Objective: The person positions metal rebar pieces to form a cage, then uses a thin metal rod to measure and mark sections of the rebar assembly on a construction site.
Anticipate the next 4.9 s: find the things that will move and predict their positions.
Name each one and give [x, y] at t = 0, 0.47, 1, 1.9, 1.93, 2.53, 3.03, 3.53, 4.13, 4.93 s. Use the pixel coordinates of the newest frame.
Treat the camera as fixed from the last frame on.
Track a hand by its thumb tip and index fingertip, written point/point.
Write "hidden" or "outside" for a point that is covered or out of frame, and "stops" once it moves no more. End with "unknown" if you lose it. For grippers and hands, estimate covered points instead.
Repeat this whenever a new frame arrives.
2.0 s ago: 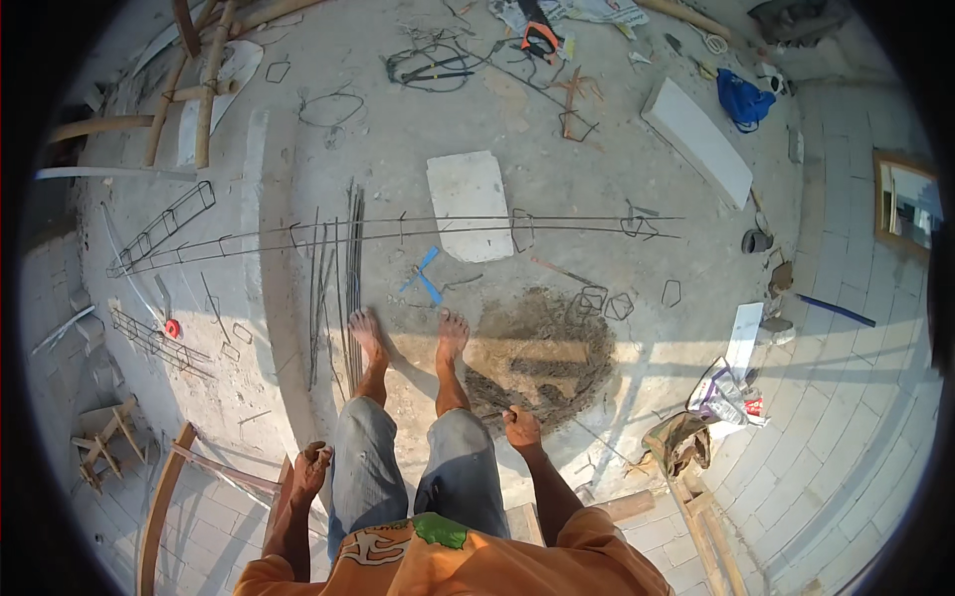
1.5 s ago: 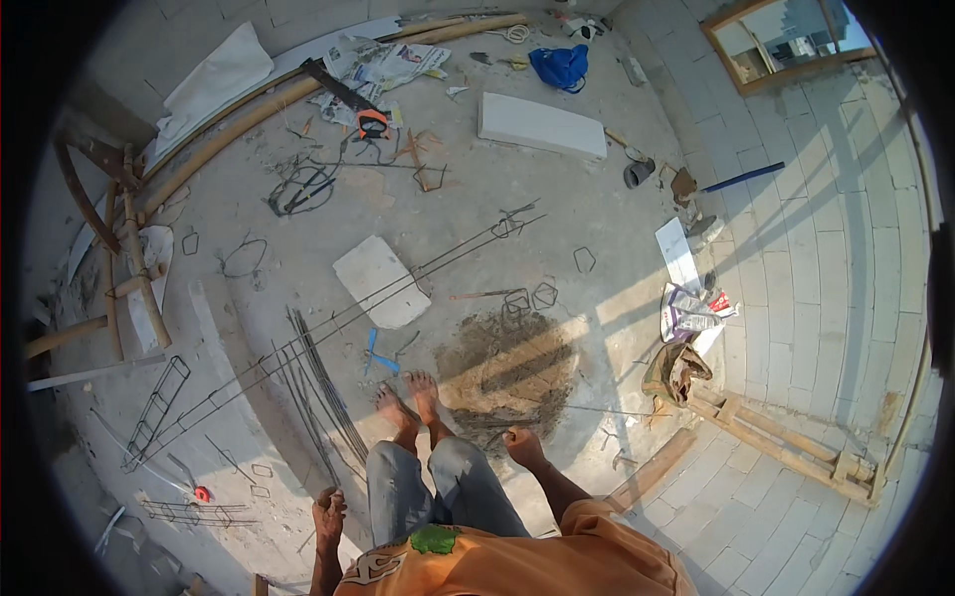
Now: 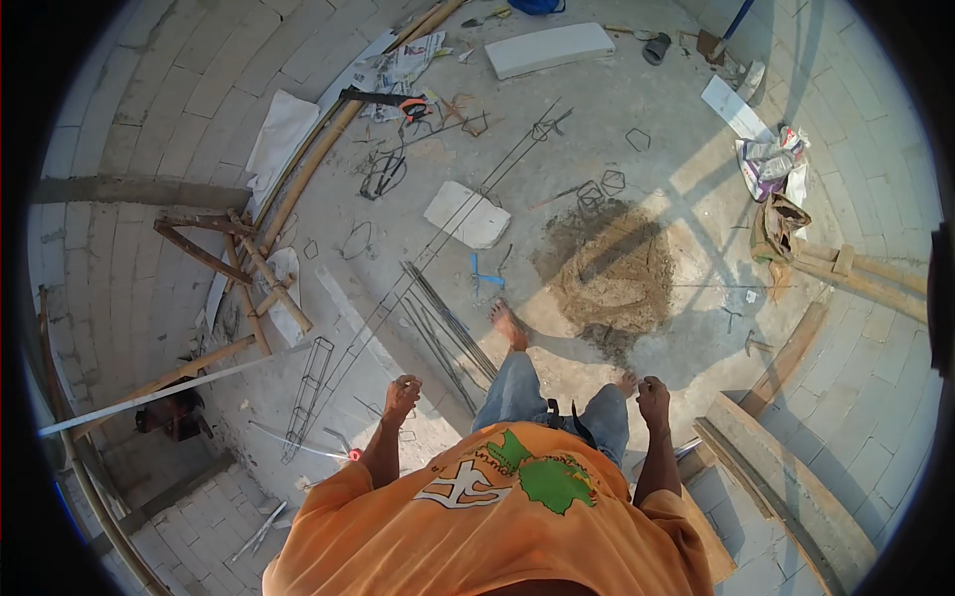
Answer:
wooden-handled claw hammer: [758, 344] [758, 344] [758, 344] [753, 352] [756, 355] [769, 371] [772, 371] [779, 354] [704, 331] [604, 244]
single cement-stained rebar rod: [716, 286] [716, 286] [716, 286] [724, 284] [722, 287] [753, 299] [709, 348] [532, 378] [380, 340] [380, 340]
left hand: [419, 377]/[419, 375] [543, 400]/[539, 398] [675, 356]/[659, 348] [691, 291]/[690, 280] [693, 291]/[691, 281] [734, 309]/[721, 314] [667, 372]/[651, 394] [562, 437]/[575, 450] [512, 433]/[502, 438] [406, 318]/[418, 325]
right hand: [643, 379]/[646, 374] [719, 425]/[719, 422] [745, 444]/[738, 447] [755, 359]/[758, 348] [757, 358]/[761, 346] [766, 366]/[767, 372] [767, 373]/[769, 373] [768, 361]/[772, 362] [688, 339]/[694, 335] [584, 253]/[588, 247]

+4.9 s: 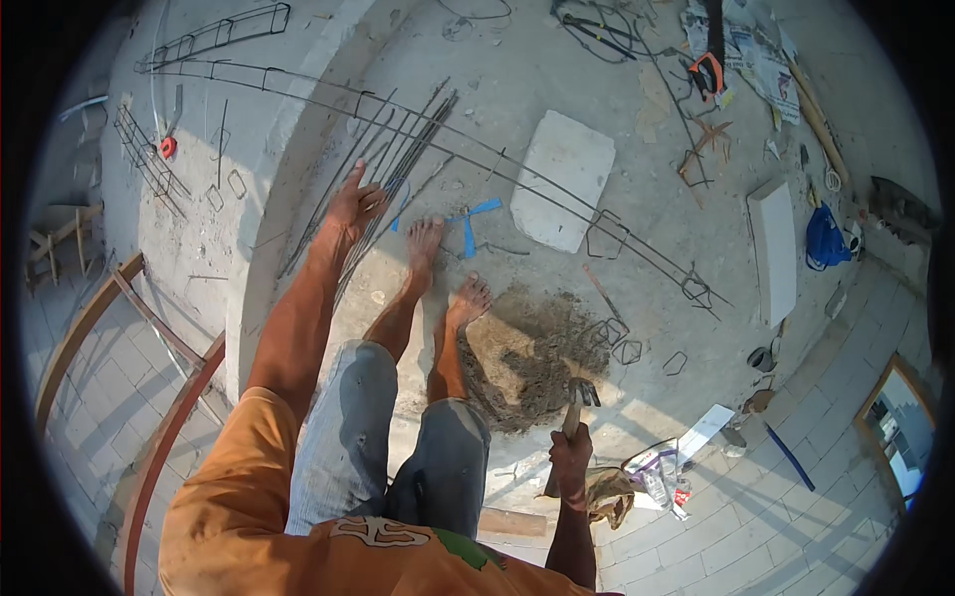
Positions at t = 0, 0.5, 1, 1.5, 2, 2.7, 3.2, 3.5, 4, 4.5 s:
wooden-handled claw hammer: [570, 428] [576, 296] [422, 28] [370, 184] [422, 186] [588, 285] [603, 341] [677, 322] [733, 393] [583, 405]
long two-bar rebar frame with stirrups: [440, 137] [369, 129] [381, 186] [355, 227] [350, 200] [387, 208] [463, 318] [511, 287] [464, 227] [443, 194]
left hand: [358, 162]/[359, 171] [378, 113]/[362, 136] [549, 271]/[545, 237] [644, 376]/[660, 344] [269, 269]/[297, 277] [230, 104]/[274, 86] [258, 165]/[270, 162] [327, 174]/[342, 173] [563, 240]/[579, 237] [493, 296]/[493, 300]
right hand: [556, 430]/[565, 431] [550, 301]/[562, 298] [407, 43]/[412, 43] [363, 194]/[368, 207] [425, 212]/[418, 200] [575, 302]/[573, 284] [576, 345]/[588, 334] [658, 325]/[659, 318] [725, 379]/[735, 368] [570, 398]/[578, 394]

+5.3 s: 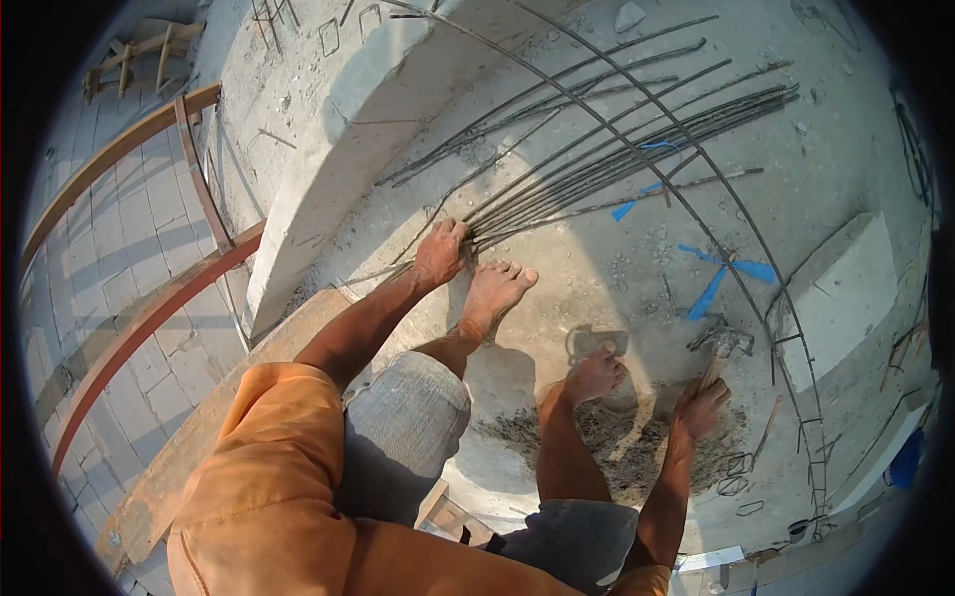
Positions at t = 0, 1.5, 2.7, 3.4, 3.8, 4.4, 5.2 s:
single cement-stained rebar rod: [567, 215] [636, 15] [631, 18] [670, 47] [665, 88] [678, 117] [682, 121]
left hand: [471, 251]/[463, 230] [552, 37]/[512, 5] [620, 70]/[592, 43] [650, 77]/[633, 50] [603, 52]/[602, 31] [588, 54]/[585, 31] [798, 282]/[794, 209]
right hand: [694, 376]/[713, 377] [792, 342]/[789, 343] [819, 299]/[818, 303] [812, 313]/[815, 312] [799, 276]/[805, 279] [769, 267]/[776, 272] [765, 262]/[765, 257]

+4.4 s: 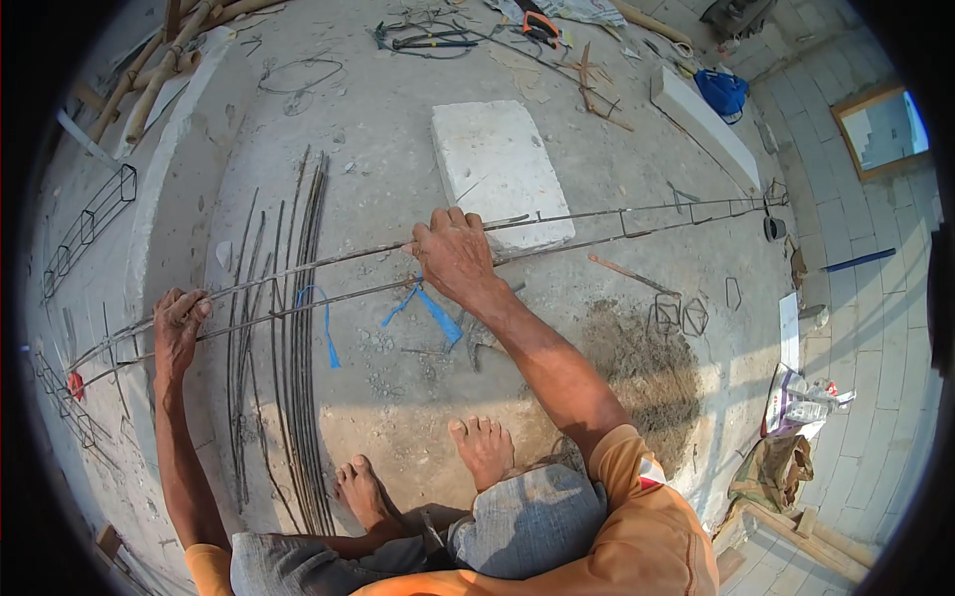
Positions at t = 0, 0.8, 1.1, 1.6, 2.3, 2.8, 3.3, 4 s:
single cement-stained rebar rod: [298, 268] [321, 264] [295, 275] [320, 266] [345, 264] [317, 268] [311, 271] [320, 269]
thin rusty hacksaw blade: [633, 274] [633, 274] [633, 274] [633, 274] [631, 277] [678, 268] [537, 237] [523, 233]
left hand: [207, 302]/[200, 291] [372, 224]/[344, 208] [499, 217]/[478, 219] [497, 228]/[488, 240] [504, 228]/[495, 231] stops
right hand: [413, 244]/[424, 237] [419, 246]/[417, 245] [398, 244]/[401, 232] [380, 255]/[383, 238] [648, 287]/[651, 271] [674, 278]/[674, 280] [554, 276]/[552, 273] [540, 288]/[539, 248]

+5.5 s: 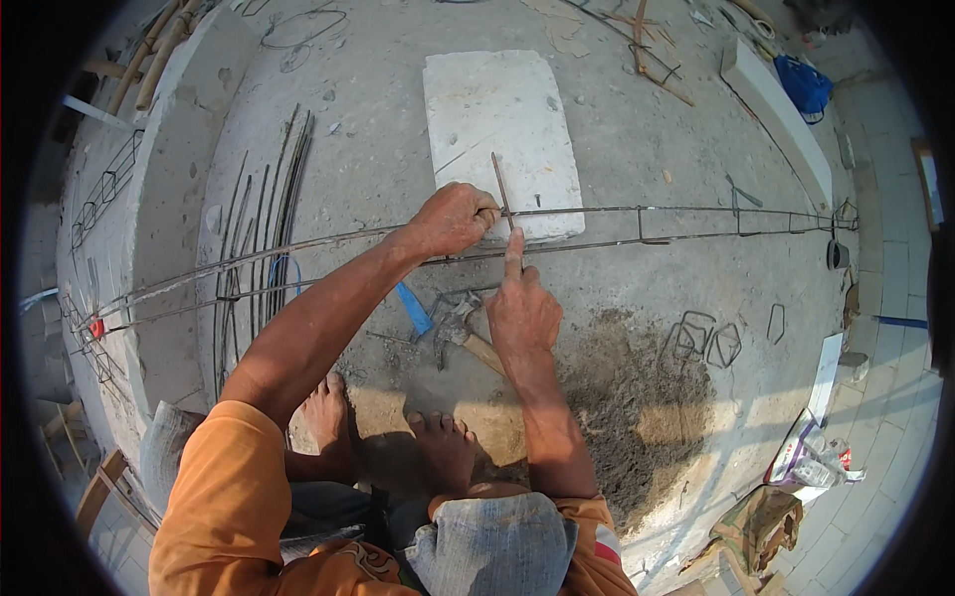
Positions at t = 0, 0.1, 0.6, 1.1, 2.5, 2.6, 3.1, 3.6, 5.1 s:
left hand: [489, 212]/[492, 208] [486, 214]/[490, 211] [495, 215]/[493, 216] [486, 215]/[489, 217] [485, 212]/[487, 213] [487, 215]/[489, 215] [491, 214]/[491, 213] [491, 213]/[493, 207] [467, 271]/[454, 259]

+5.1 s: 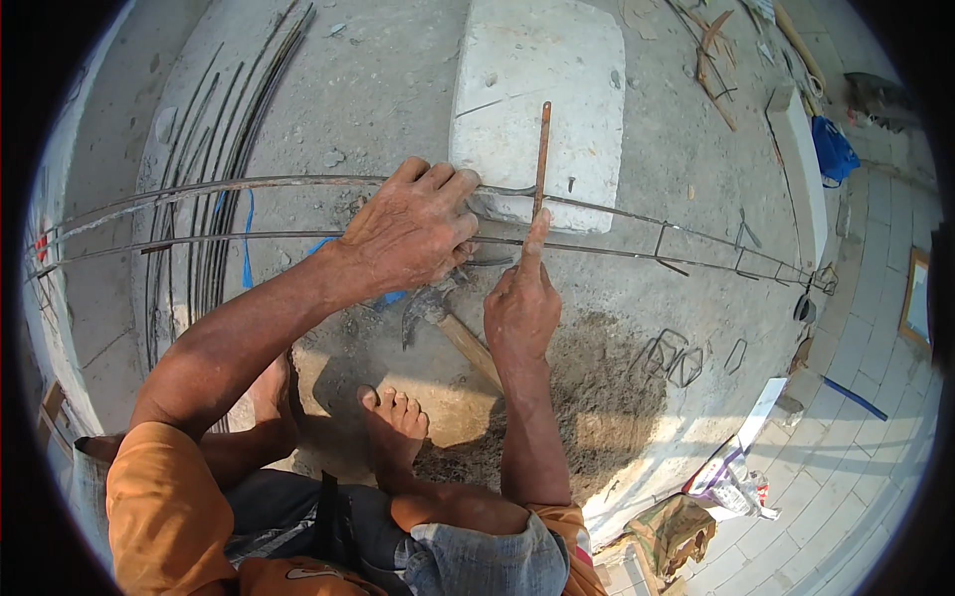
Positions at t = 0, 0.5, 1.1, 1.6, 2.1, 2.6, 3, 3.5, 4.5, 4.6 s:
single cement-stained rebar rod: [246, 182] [231, 182] [251, 174] [243, 54] [239, 47] stops
thin rusty hacksaw blade: [540, 174] [530, 217] [564, 226] [557, 208] [551, 200] [539, 201] [527, 199] [535, 195] stops
left hand: [460, 247]/[448, 229] [460, 245]/[442, 227] [504, 224]/[497, 169] [492, 63]/[497, 35] [454, 303]/[485, 159] [439, 209]/[468, 169] [428, 212]/[458, 173] [435, 212]/[456, 178] [424, 215]/[451, 179] [426, 216]/[453, 179]
right hand: [509, 272]/[550, 213] [489, 304]/[528, 259] [529, 307]/[568, 273] [520, 296]/[563, 257] [517, 304]/[559, 254] [511, 305]/[548, 250] [508, 296]/[545, 243] [500, 287]/[542, 242] stops

